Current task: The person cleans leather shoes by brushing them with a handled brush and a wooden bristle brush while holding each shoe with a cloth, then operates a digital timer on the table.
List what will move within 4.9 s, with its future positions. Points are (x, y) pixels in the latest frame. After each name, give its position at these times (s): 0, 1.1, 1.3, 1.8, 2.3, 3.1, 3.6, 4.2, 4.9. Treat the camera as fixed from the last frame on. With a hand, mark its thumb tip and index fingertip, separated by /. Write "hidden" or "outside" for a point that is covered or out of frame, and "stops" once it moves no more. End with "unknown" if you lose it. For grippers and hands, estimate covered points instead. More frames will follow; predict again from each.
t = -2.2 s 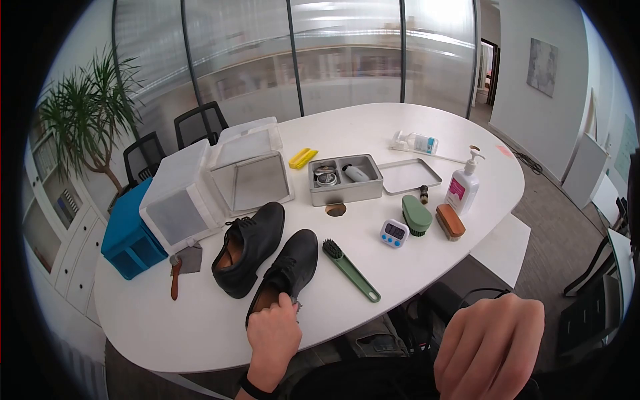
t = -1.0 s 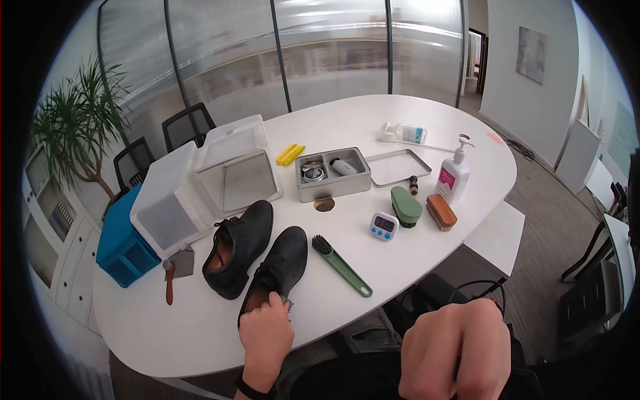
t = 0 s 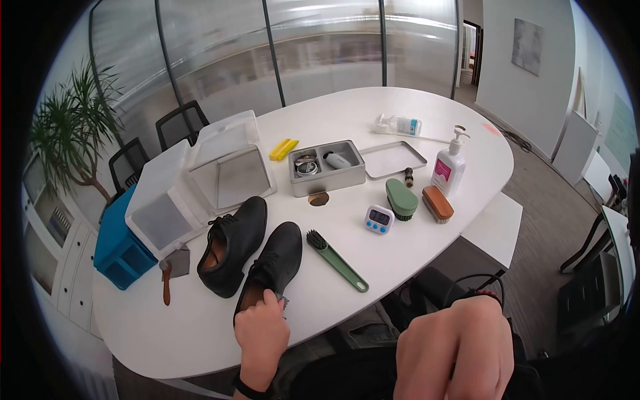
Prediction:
right hand: outside/(469, 390) outside outside outside outside outside outside outside outside

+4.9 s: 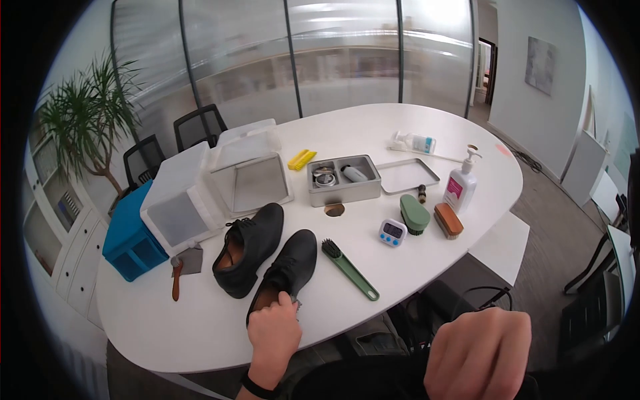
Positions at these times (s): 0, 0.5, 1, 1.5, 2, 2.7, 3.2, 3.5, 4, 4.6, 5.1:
right hand: outside outside outside outside outside outside outside/(471, 398) outside outside outside outside

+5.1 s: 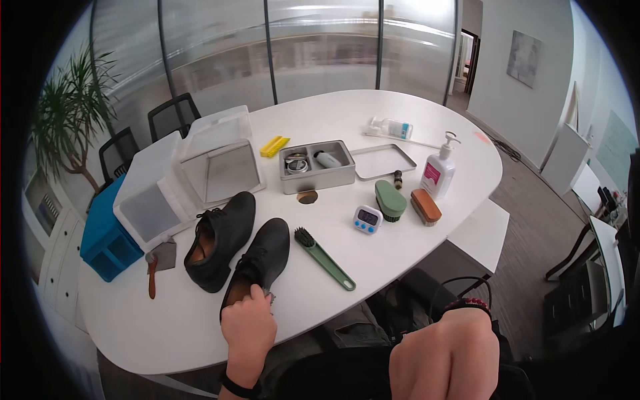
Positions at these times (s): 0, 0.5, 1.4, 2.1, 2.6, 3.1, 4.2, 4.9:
right hand: outside outside outside (412, 341)/(447, 284) (380, 231)/(420, 221) outside/(461, 383) outside outside/(475, 372)

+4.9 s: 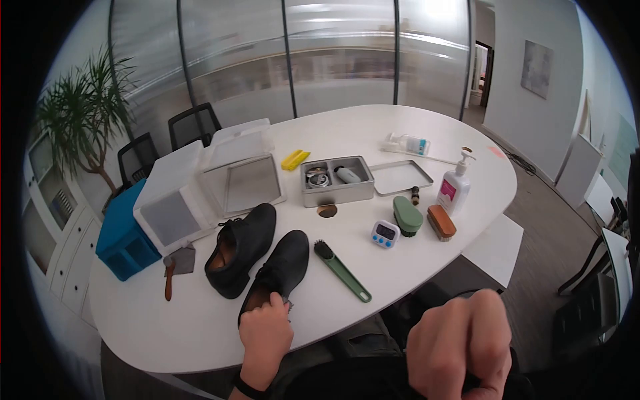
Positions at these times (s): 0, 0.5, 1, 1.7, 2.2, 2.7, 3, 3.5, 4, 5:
right hand: outside/(480, 372) outside outside outside/(477, 391) outside/(460, 398) outside outside (446, 379)/(467, 318) (398, 234)/(433, 231) outside

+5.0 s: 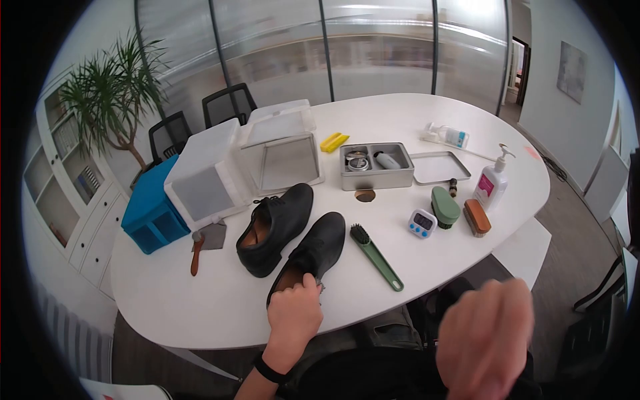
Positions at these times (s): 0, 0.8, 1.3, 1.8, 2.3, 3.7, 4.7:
black leather shoe: (312, 252) (308, 255) (317, 251) (310, 257) (293, 256) (293, 267) (296, 256)
green long-handled brush: (377, 257) (377, 257) (375, 255) (361, 218) (320, 243) (310, 261) (339, 225)
small grey cloth: (321, 287) (320, 285) (320, 286) (290, 285) (276, 283) (280, 287) (282, 284)
left hand: (318, 289)/(306, 291) (319, 290)/(306, 291) (319, 289)/(306, 290) (291, 276)/(278, 283) (277, 270)/(280, 277) (282, 274)/(276, 278) (284, 272)/(273, 279)
right hand: outside (516, 396)/outside (377, 275)/(403, 262) (378, 237)/(376, 222) (338, 265)/(332, 238) (333, 276)/(318, 250) (350, 244)/(343, 218)

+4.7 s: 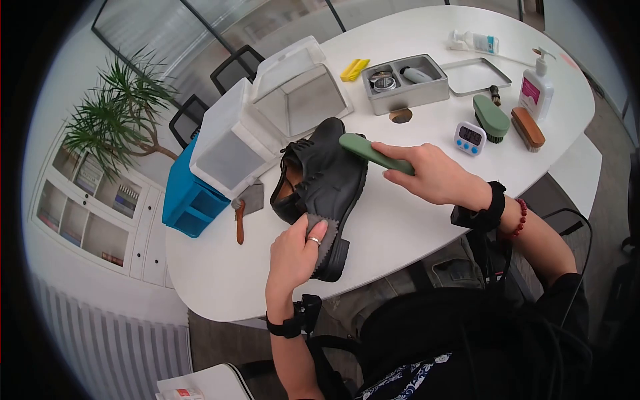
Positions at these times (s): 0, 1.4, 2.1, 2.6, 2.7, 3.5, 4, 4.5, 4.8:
black leather shoe: (333, 200) (347, 196) (350, 215) (350, 214) (346, 219) (345, 226) (348, 215) (349, 213) (351, 211)
green long-handled brush: (375, 155) (378, 156) (362, 184) (361, 179) (357, 203) (359, 216) (355, 189) (363, 169) (363, 169)
small grey cloth: (323, 234) (358, 236) hidden hidden hidden hidden hidden hidden hidden
left hand: (321, 221)/(313, 231) (354, 239)/(346, 237) (367, 250)/(364, 249) stops
right hand: (390, 175)/(375, 146) (397, 172)/(383, 149) (386, 198)/(368, 172) (386, 193)/(366, 166) (385, 212)/(360, 187) (386, 226)/(361, 205) (383, 200)/(363, 175) (387, 185)/(369, 162) (388, 185)/(367, 164)

